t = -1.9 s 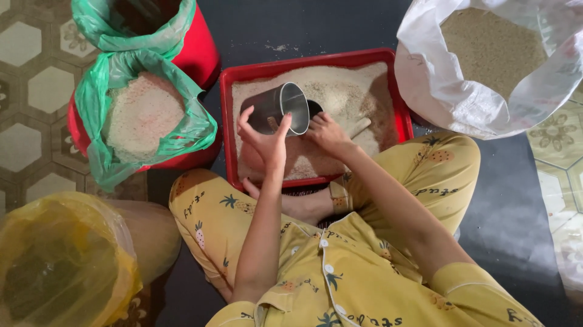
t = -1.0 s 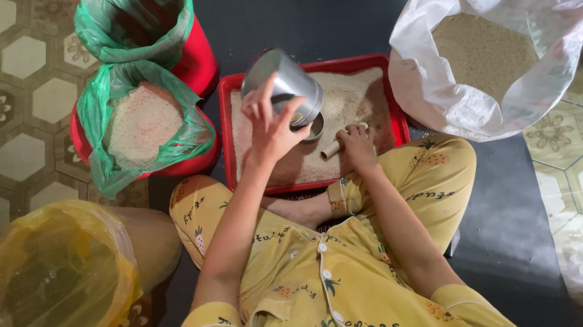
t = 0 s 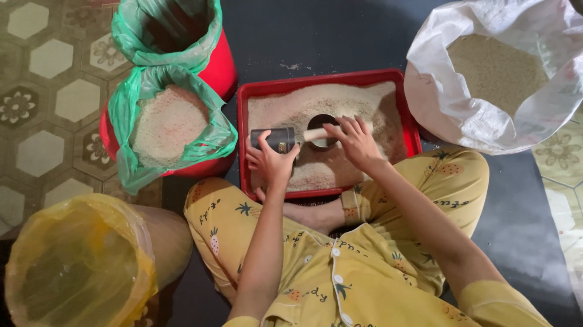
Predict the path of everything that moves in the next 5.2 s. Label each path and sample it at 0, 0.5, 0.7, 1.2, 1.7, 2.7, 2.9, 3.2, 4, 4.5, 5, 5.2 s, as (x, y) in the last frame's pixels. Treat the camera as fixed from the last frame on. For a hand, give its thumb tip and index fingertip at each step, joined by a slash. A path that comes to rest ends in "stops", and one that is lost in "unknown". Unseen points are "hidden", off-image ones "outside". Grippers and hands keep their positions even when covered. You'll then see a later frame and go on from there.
dark gray cup with gold label: (272, 141) (272, 141) (272, 142) (274, 141) (279, 139) (275, 141) (276, 141) (273, 138) (302, 128) (282, 111) (322, 93) (317, 100)
shiny metal can: (322, 131) (322, 131) (322, 131) (316, 128) (240, 67) (330, 101) (346, 119) (374, 120) (350, 126) (325, 127) (331, 134) (331, 134)
short beige tube: (328, 133) (347, 157) (348, 159) (348, 150) (348, 150) (348, 150) (348, 150) (348, 150) (348, 150) (348, 150) (356, 149) (357, 148)
left hand: (298, 147)/(269, 133) (298, 146)/(270, 133) (298, 146)/(270, 133) (301, 146)/(272, 134) (303, 144)/(275, 132) (302, 146)/(274, 133) (304, 149)/(274, 131) (299, 145)/(271, 129) (292, 121)/(273, 123) (299, 116)/(261, 99) (335, 126)/(349, 101) (330, 128)/(341, 103)
right hand: (341, 135)/(326, 126) (339, 156)/(339, 129) (336, 155)/(339, 127) (307, 145)/(329, 114) (251, 96)/(219, 54) (325, 97)/(343, 92) (353, 114)/(364, 124) (382, 115)/(383, 127) (373, 122)/(363, 129) (322, 143)/(326, 137) (352, 153)/(352, 139) (348, 156)/(351, 151)

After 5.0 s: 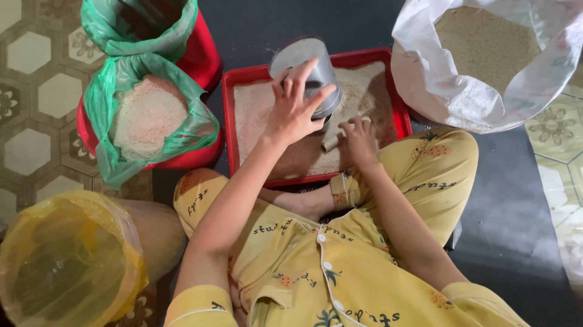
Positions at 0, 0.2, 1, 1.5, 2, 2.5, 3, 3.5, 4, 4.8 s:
dark gray cup with gold label: (305, 77) (301, 85) (262, 130) (263, 129) (262, 130) (261, 130) (263, 128) (262, 128) (259, 128) (267, 116)
shiny metal can: (319, 124) (319, 124) (319, 124) (319, 124) (319, 124) (313, 109) (248, 55) (116, 33) (299, 71) (349, 111)
short beige tube: (344, 134) (345, 133) (350, 111) (313, 96) (328, 146) (329, 140) stops
left hand: (321, 111)/(332, 85) (316, 114)/(325, 87) (288, 140)/(262, 120) (288, 140)/(262, 122) (287, 137)/(260, 121) (287, 139)/(260, 122) (287, 138)/(261, 118) (285, 138)/(259, 119) (285, 137)/(255, 118) (294, 119)/(261, 103)
right hand: (341, 139)/(340, 125) (337, 142)/(340, 137) (348, 120)/(348, 107) (316, 104)/(312, 96) (323, 144)/(330, 114) (301, 125)/(328, 90) (262, 82)/(264, 22) (134, 67)/(88, 65) (312, 80)/(326, 73) (359, 105)/(361, 115)

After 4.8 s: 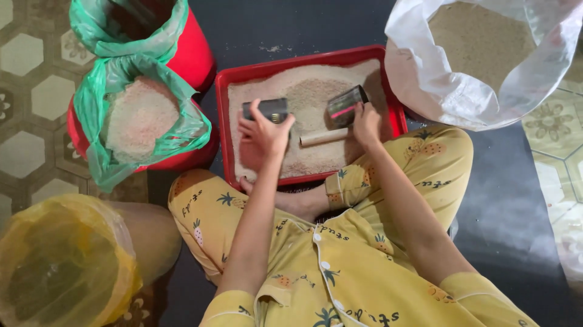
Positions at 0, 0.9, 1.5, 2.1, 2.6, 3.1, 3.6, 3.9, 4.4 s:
dark gray cup with gold label: (265, 112) (270, 88) (283, 70) (281, 67) (258, 133) stops
shiny metal can: (347, 106) (309, 105) (308, 113) (308, 113) (308, 113) (308, 113) (308, 113) (307, 118) (322, 92)
short beige tube: (325, 137) (325, 137) (350, 126) (353, 126) (302, 96) (313, 96) (332, 118) (330, 127) (328, 142)
left hand: (292, 115)/(259, 99) (277, 82)/(236, 78) (309, 96)/(285, 56) (311, 100)/(293, 66) (282, 136)/(247, 115) (284, 135)/(251, 115) (285, 138)/(251, 117) stops
right hand: (357, 101)/(360, 111) (316, 132)/(313, 121) (342, 124)/(345, 103) (347, 134)/(346, 122) (303, 96)/(299, 91) (307, 101)/(305, 95) (324, 136)/(312, 118) (303, 146)/(314, 102) (320, 92)/(361, 72)

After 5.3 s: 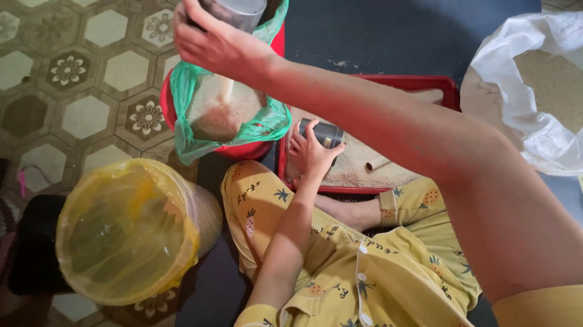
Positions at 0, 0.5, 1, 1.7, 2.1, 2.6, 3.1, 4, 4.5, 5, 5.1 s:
dark gray cup with gold label: (321, 134) (319, 135) (311, 132) (353, 127) (334, 105) (369, 80) (346, 105) (318, 133) (320, 133) (326, 131) (324, 132)
shiny metal can: (237, 12) (364, 61) (412, 122) (403, 139) (397, 113) (388, 129) (388, 129) (388, 129) (389, 125) (343, 73) (307, 74)
short beige tube: (379, 163) (379, 163) (379, 163) (379, 163) (379, 163) (395, 159) (396, 160) (393, 152) (392, 158) stops
left hand: (342, 147)/(316, 121) (343, 148)/(316, 123) (337, 136)/(308, 119) (377, 125)/(343, 111) (364, 113)/(328, 88) (397, 114)/(393, 70) (371, 132)/(369, 97) (346, 146)/(322, 121) stops
right hand: (208, 37)/(186, 22) (355, 82)/(367, 65) (421, 125)/(421, 131) (419, 137)/(408, 141) (383, 130)/(389, 133) (401, 155)/(407, 146) (396, 162)/(398, 154) (394, 159)/(397, 140) (373, 133)/(412, 116) (333, 105)/(343, 46) (302, 86)/(289, 47)

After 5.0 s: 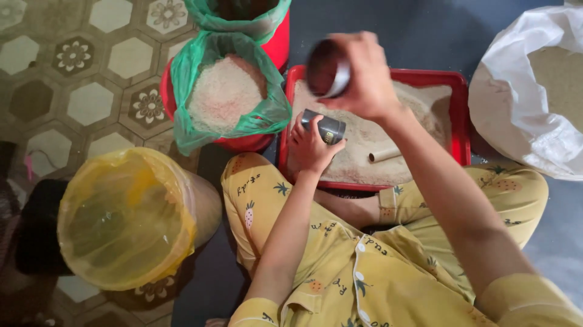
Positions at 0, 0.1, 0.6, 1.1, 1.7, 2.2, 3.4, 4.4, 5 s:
dark gray cup with gold label: (323, 127) (322, 128) (319, 132) (320, 128) (312, 147) stops
shiny metal can: (329, 68) (292, 69) (238, 24) (399, 114) (410, 123) (409, 126) stops
red bucket of grain with green liner: (227, 93) (227, 93) (227, 93) (227, 93) (227, 93) (227, 93) (227, 93) (227, 93) (213, 100)
empty red bucket with green liner: (240, 14) (240, 14) (240, 14) (240, 14) (240, 14) (240, 14) (240, 14) (385, 1) (455, 6)
left hand: (343, 142)/(319, 118) (342, 143)/(318, 118) (343, 141)/(311, 115) (343, 131)/(324, 110) (240, 106)/(234, 87) (222, 89)/(216, 81) (243, 93)/(210, 69) (209, 86)/(189, 74) (182, 136)/(195, 130)
right hand: (324, 101)/(332, 41) (292, 81)/(277, 41) (222, 50)/(199, 41) (386, 124)/(408, 92) (394, 137)/(415, 120) (393, 137)/(410, 123) (288, 52)/(287, 10) (406, 57)/(404, 47) (433, 89)/(445, 82)

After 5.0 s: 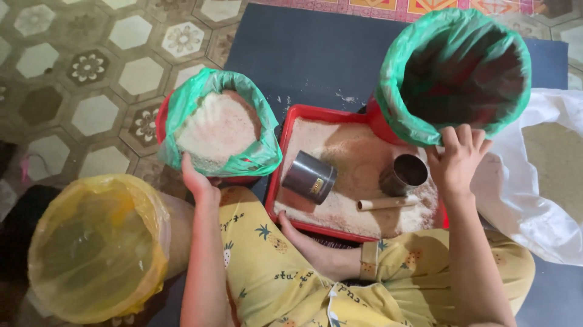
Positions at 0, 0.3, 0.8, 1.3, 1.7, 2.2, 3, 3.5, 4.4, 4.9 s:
red bucket of grain with green liner: (219, 125) (223, 111) (236, 72) (278, 52) (331, 53) (340, 64) (364, 62) stops
empty red bucket with green liner: (451, 78) (453, 83) (452, 82) (452, 86) (467, 86) (452, 78) (247, 56) (212, 89) (220, 132) (219, 132)
left hand: (184, 155)/(198, 150) (185, 137)/(188, 129) (199, 84)/(213, 84) (249, 57)/(244, 57) (302, 59)/(292, 48) (338, 84)/(319, 72) (249, 160)/(252, 154) (228, 154)/(227, 154) (294, 173)/(290, 170) (293, 163)/(288, 160)
right hand: (429, 143)/(441, 139) (429, 149)/(441, 145) (437, 156)/(440, 147) (434, 157)/(440, 148) (440, 156)/(447, 151) (468, 128)/(475, 117) (257, 87)/(253, 81) (244, 117)/(237, 116) (261, 176)/(248, 167) (356, 186)/(360, 162)

